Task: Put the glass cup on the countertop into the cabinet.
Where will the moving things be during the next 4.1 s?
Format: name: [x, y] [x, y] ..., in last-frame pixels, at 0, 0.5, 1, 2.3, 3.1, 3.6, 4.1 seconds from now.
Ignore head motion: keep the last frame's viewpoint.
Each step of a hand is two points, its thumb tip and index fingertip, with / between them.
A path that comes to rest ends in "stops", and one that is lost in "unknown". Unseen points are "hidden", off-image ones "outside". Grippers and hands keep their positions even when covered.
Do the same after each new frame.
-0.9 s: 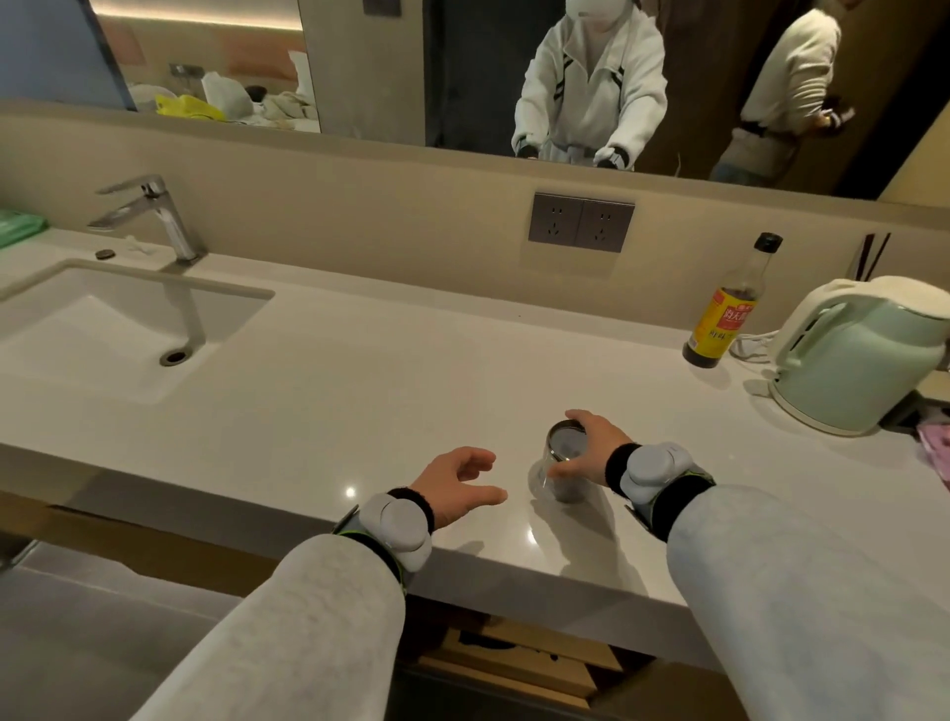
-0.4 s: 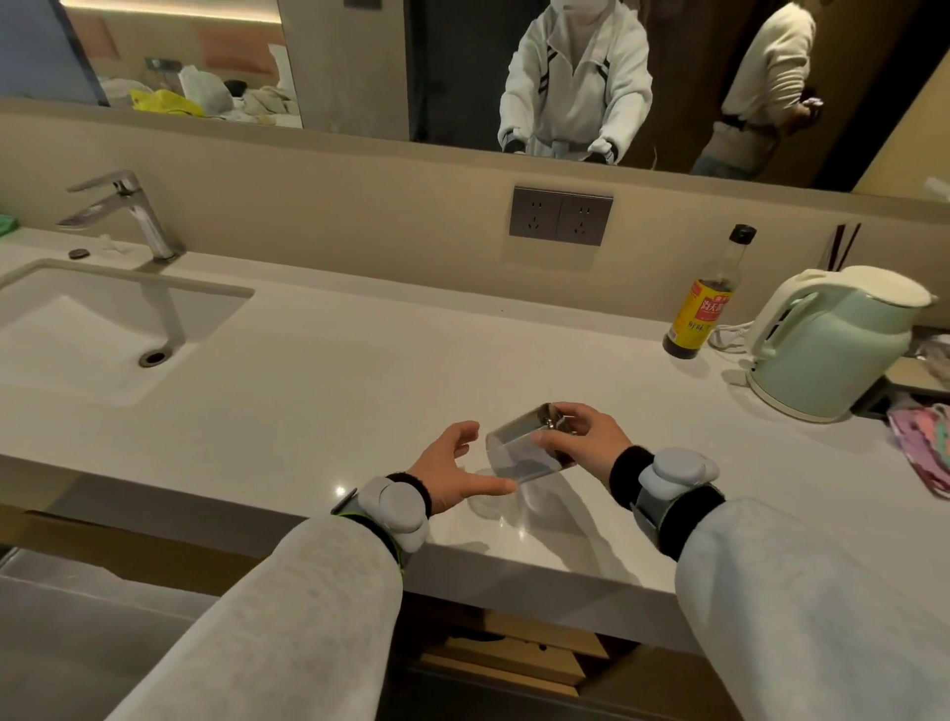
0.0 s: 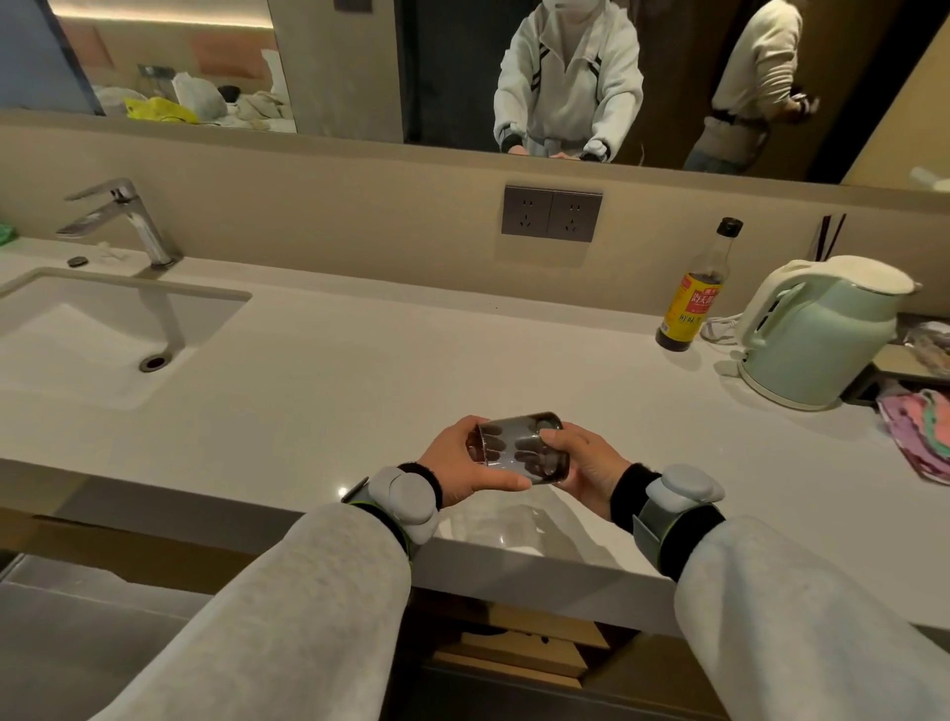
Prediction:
smoky glass cup: [521, 449] [504, 463] [499, 488] outside [521, 703] [522, 644] [520, 608]
left hand: [525, 485]/[500, 432] [515, 493]/[494, 425] [519, 515]/[499, 439] outside [466, 693]/[468, 684] [470, 656]/[473, 650] [469, 632]/[470, 626]
right hand: [535, 438]/[526, 433] [510, 520]/[513, 451] [480, 532]/[496, 461] outside/[514, 715] outside/[520, 679] [503, 669]/[525, 624] [503, 629]/[528, 602]

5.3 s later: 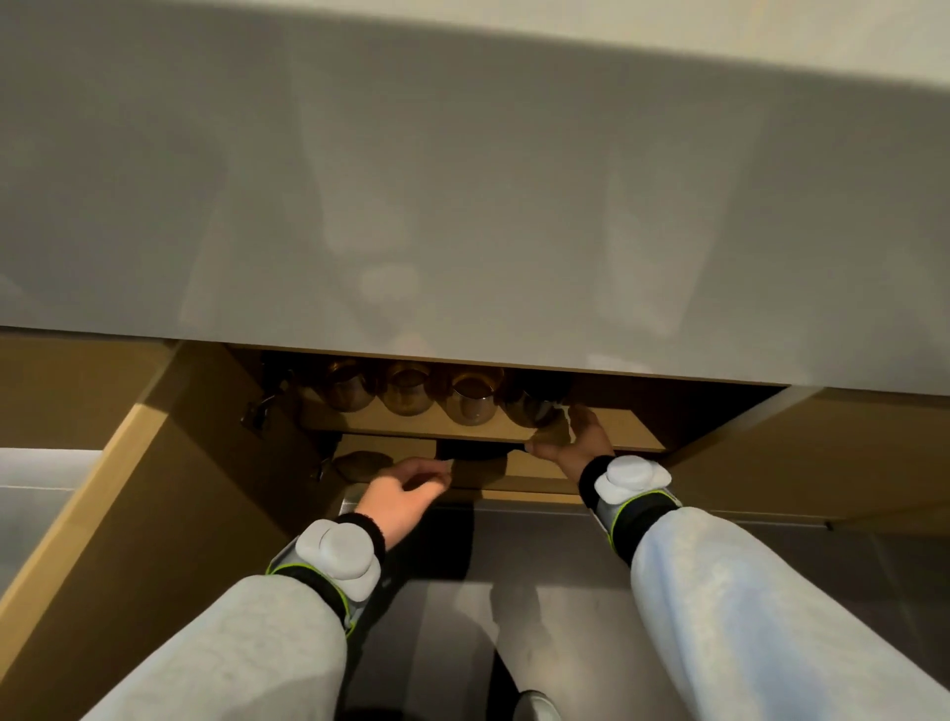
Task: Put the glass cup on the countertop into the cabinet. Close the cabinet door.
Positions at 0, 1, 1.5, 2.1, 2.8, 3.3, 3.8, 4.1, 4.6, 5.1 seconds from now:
wooden cabinet door: [160, 517] [160, 517] [160, 517] outside outside [427, 693] [528, 510] [537, 478] [531, 443] [531, 442]
left hand: [444, 477]/[452, 470] [129, 664]/[154, 614] outside outside outside [446, 670]/[427, 691] [550, 519]/[552, 525] [546, 474]/[526, 479] [531, 426]/[510, 441] [515, 441]/[512, 427]
right hand: [527, 449]/[568, 410] [305, 616]/[370, 511] outside outside/[109, 639] outside/[343, 638] [606, 663]/[596, 586] [782, 506]/[748, 478] [714, 507]/[688, 515] [716, 459]/[705, 450] [701, 431]/[693, 429]

